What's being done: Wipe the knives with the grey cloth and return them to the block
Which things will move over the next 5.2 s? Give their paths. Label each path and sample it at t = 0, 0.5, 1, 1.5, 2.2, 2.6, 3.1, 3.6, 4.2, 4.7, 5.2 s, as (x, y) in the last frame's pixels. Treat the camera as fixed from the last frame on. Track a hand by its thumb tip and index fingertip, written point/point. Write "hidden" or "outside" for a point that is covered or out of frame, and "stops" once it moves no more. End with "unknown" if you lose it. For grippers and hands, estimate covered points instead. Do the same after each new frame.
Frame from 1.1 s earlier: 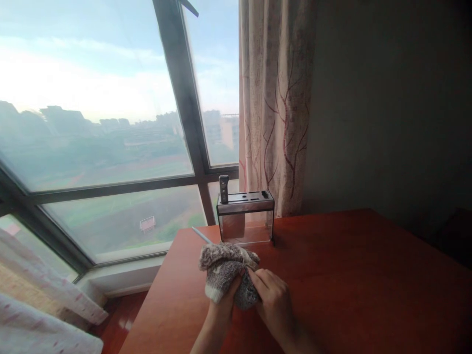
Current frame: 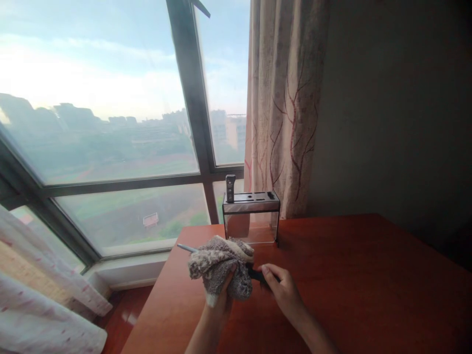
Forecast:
grey cloth: (221, 267) (217, 266) (220, 265) (228, 269) (214, 262) (232, 269) (227, 269) (221, 268) (192, 262) (206, 262) (222, 268)
black-handled honing steel: (230, 266) (227, 263) (244, 257) (238, 256) (244, 256) (237, 254) (230, 261) (226, 260) (236, 259) (233, 261) (229, 262)
left hand: (234, 265)/(219, 253) (228, 258)/(217, 248) (231, 267)/(219, 256) (229, 274)/(227, 267) (219, 263)/(215, 252) (238, 271)/(232, 262) (238, 268)/(234, 263) (234, 263)/(227, 259) (203, 253)/(199, 247) (215, 258)/(209, 251) (233, 266)/(227, 262)
right hand: (262, 267)/(255, 280) (258, 280)/(249, 270) (273, 266)/(269, 265) (268, 269)/(263, 265) (278, 259)/(272, 262) (267, 267)/(262, 266) (256, 279)/(249, 276) (253, 279)/(248, 276) (273, 273)/(266, 265) (265, 273)/(260, 271) (256, 284)/(252, 273)

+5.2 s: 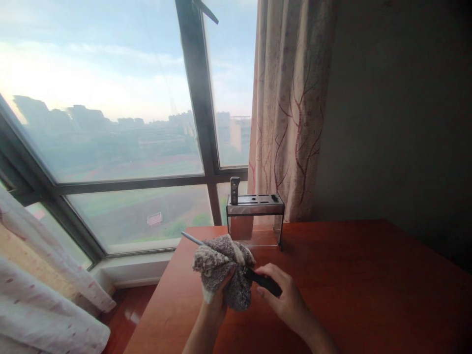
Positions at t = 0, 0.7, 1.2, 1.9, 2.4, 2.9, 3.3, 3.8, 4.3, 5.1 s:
grey cloth: (225, 269) (225, 269) (221, 269) (227, 274) (229, 269) (226, 268) (240, 274) (234, 272) (210, 262) (232, 271)
black-handled honing steel: (232, 264) (241, 258) (243, 257) (239, 261) (231, 264) (244, 259) (240, 261) (234, 264) (241, 265) (233, 266)
left hand: (236, 268)/(230, 264) (223, 272)/(220, 268) (209, 269)/(208, 271) (217, 264)/(225, 262) (234, 264)/(232, 257) (224, 260)/(226, 255) (241, 267)/(239, 260) (234, 262)/(233, 258) (208, 254)/(205, 246) (234, 261)/(231, 255)
right hand: (259, 287)/(255, 276) (269, 274)/(262, 270) (270, 271)/(265, 269) (267, 274)/(261, 273) (258, 284)/(253, 276) (275, 276)/(268, 268) (264, 275)/(257, 274) (258, 283)/(252, 274) (274, 268)/(268, 271) (257, 286)/(251, 274)

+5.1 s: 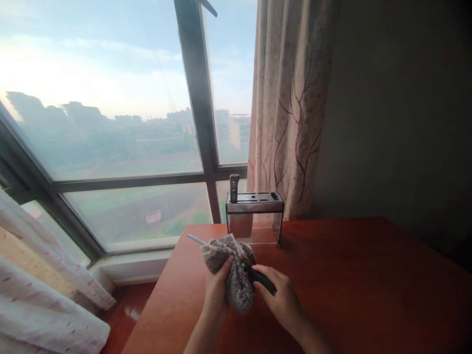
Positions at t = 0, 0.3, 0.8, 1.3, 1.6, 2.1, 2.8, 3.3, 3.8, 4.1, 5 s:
grey cloth: (232, 268) (212, 262) (211, 261) (233, 267) (218, 262) (203, 261) (211, 280) (218, 272) (214, 274) (211, 259) (226, 265)
black-handled honing steel: (232, 264) (230, 262) (236, 264) (235, 261) (237, 262) (251, 260) (261, 262) (270, 260) (261, 257) (255, 255) (232, 260)
left hand: (234, 259)/(230, 253) (213, 252)/(210, 245) (208, 253)/(212, 244) (233, 260)/(233, 255) (216, 254)/(213, 247) (206, 254)/(202, 251) (210, 266)/(214, 258) (220, 261)/(217, 257) (207, 254)/(206, 244) (209, 253)/(211, 246) (226, 258)/(227, 252)
right hand: (256, 283)/(251, 271) (262, 283)/(250, 271) (268, 267)/(261, 275) (257, 282)/(254, 272) (263, 275)/(260, 274) (289, 255)/(285, 261) (301, 247)/(301, 258) (312, 248)/(309, 256) (301, 247)/(298, 257) (292, 252)/(286, 260) (260, 279)/(254, 272)

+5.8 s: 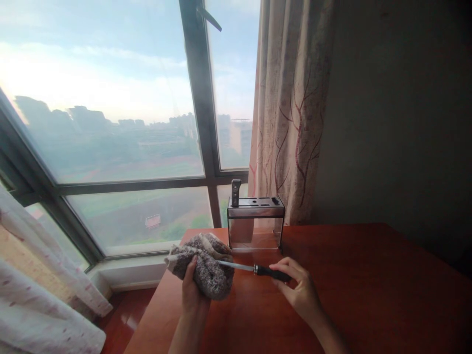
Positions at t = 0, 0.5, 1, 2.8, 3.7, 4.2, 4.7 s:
grey cloth: (204, 264) (223, 268) (237, 272) (254, 273) (300, 259) (298, 261) (297, 266)
black-handled honing steel: (243, 266) (232, 269) (237, 264) (239, 272) (274, 271) (288, 269) (285, 266)
left hand: (199, 257)/(199, 247) (222, 263)/(224, 254) (237, 265)/(231, 255) (251, 283)/(245, 259) (249, 271)/(253, 280) (271, 292)/(271, 303) (265, 286)/(267, 302)
right hand: (274, 278)/(269, 270) (270, 274)/(263, 290) (263, 282)/(258, 273) (254, 285)/(251, 278) (322, 258)/(311, 250) (304, 257)/(301, 248) (297, 256)/(296, 259)

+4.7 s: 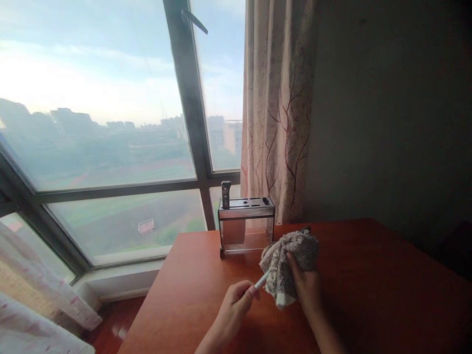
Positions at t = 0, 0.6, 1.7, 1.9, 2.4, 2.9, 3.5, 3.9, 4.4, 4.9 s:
grey cloth: (288, 265) (292, 255) (287, 267) (286, 267) (283, 268) (286, 274) (284, 270) (291, 263) (280, 277) (278, 280)
black-handled honing steel: (276, 265) (265, 250) (274, 265) (274, 264) (273, 262) (277, 261) (276, 264) (272, 260) (275, 264) (275, 267)
left hand: (257, 286)/(259, 302) (247, 278)/(249, 293) (258, 290)/(258, 306) (257, 288)/(259, 302) (256, 286)/(256, 302) (254, 286)/(257, 302) (261, 291)/(257, 308) (255, 285)/(258, 302) (255, 287)/(255, 303) (256, 288)/(252, 313)
right hand: (288, 255)/(287, 258) (289, 266)/(291, 254) (287, 259)/(289, 255) (286, 259)/(288, 258) (291, 255)/(285, 254) (298, 260)/(291, 259) (283, 260)/(285, 259) (281, 269)/(290, 259) (292, 263)/(287, 263) (293, 269)/(288, 265)

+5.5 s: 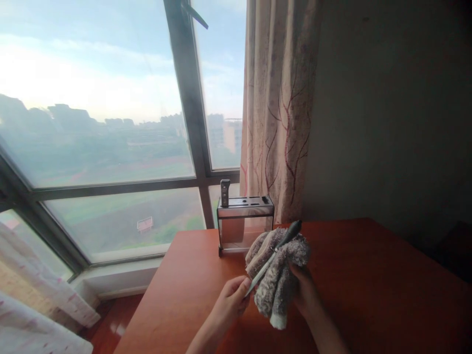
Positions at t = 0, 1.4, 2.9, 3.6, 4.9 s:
grey cloth: (277, 273) (297, 257) hidden (289, 264) (298, 263)
black-handled honing steel: (270, 261) (276, 264) (282, 285) (274, 269) (280, 268)
left hand: (249, 279)/(250, 294) (256, 287)/(256, 298) (266, 304)/(268, 323) (251, 284)/(252, 286) (251, 286)/(253, 282)
right hand: (289, 262)/(286, 254) (313, 254)/(299, 247) unknown

